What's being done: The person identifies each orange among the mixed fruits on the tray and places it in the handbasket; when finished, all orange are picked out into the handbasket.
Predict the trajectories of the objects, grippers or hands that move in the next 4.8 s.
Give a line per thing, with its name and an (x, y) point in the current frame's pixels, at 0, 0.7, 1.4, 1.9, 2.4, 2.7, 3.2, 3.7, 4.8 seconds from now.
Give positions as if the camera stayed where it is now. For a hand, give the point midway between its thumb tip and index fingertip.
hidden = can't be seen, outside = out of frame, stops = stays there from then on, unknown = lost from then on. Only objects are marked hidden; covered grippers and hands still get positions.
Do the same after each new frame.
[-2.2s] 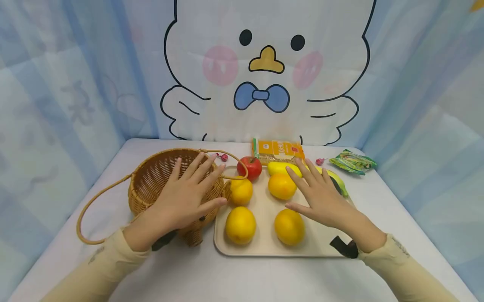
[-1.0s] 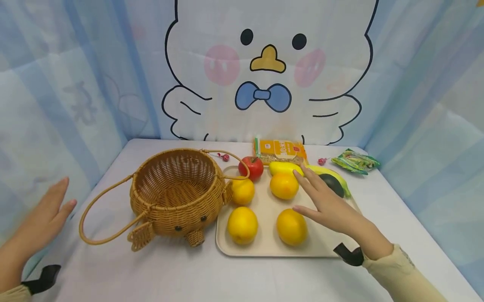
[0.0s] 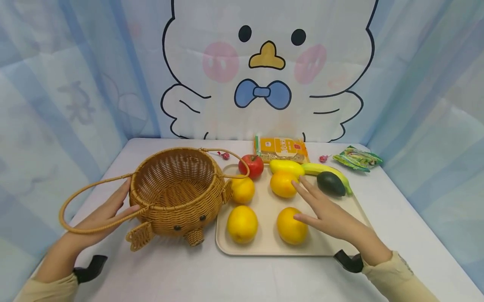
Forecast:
orange: (293, 226) (293, 226) (293, 226) (291, 226) (291, 226) (291, 226) (291, 226) (291, 199) (247, 176)
right hand: (293, 198) (292, 205) (291, 209) (287, 222) (286, 223) (286, 223) (287, 222) (287, 198) (245, 177)

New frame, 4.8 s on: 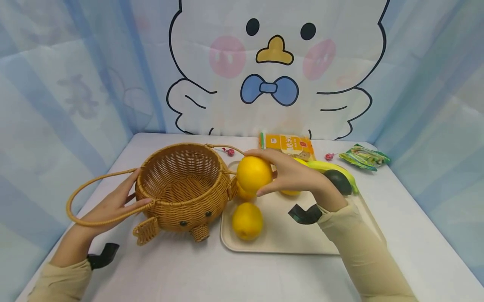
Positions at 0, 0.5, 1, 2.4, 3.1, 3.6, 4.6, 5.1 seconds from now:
orange: (254, 174) (240, 171) (221, 167) (173, 147) (165, 148) (164, 154) (162, 171) (167, 179)
right hand: (251, 175) (235, 171) (217, 166) (170, 145) (163, 147) (161, 151) (160, 172) (166, 178)

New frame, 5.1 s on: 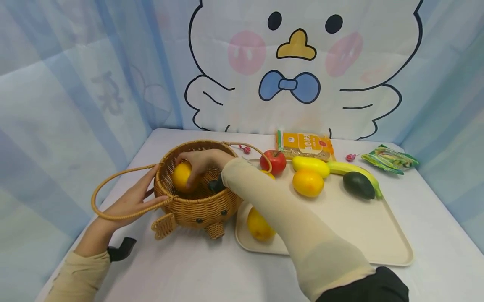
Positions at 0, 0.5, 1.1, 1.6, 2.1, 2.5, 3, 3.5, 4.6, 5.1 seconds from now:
orange: (185, 177) (181, 182) (185, 186) (190, 194) stops
right hand: (184, 175) (189, 175) (189, 177) (185, 163) (193, 149) (196, 145) (223, 138) (239, 135) (288, 142) (292, 148)

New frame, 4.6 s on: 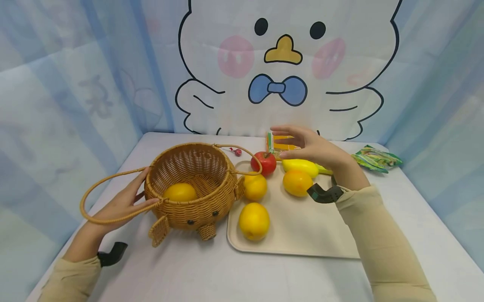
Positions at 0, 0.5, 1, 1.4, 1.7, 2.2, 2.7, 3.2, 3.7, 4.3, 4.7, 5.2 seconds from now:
orange: (254, 221) (254, 221) (254, 221) (254, 221) (254, 221) (254, 221) (254, 221) (254, 221) (255, 222) (254, 223) (257, 221) (268, 205)
right hand: (276, 142) (279, 148) (277, 160) (272, 174) (269, 180) (267, 190) (265, 201) (264, 206) (256, 214) (255, 216) (258, 216) (270, 200)

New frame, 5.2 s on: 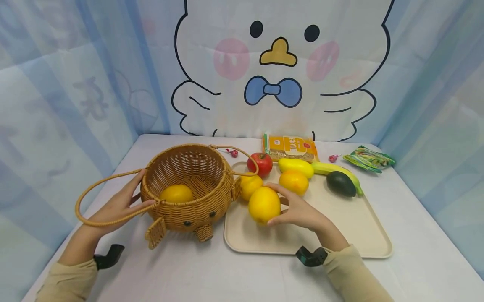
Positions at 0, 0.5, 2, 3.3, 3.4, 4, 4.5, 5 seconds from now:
orange: (265, 205) (267, 183) (237, 166) (223, 159) (222, 158) (216, 156) (207, 153) (202, 150)
right hand: (266, 200) (267, 180) (238, 162) (225, 155) (224, 155) (218, 152) (209, 149) (204, 147)

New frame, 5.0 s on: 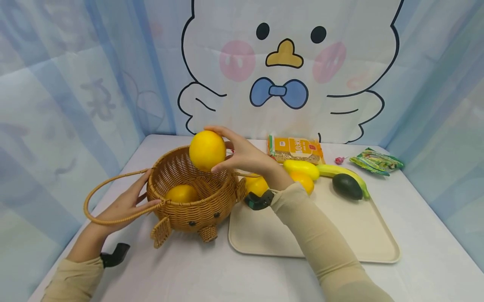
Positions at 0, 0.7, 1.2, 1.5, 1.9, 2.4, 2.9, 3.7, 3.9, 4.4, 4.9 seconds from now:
orange: (207, 151) (199, 148) (191, 149) (190, 147) (183, 144) (184, 150) (180, 149) (183, 157) (184, 157) (181, 162) (181, 169)
right hand: (209, 148) (201, 145) (192, 146) (191, 145) (183, 142) (185, 146) (181, 145) (185, 154) (185, 154) (182, 158) (181, 166)

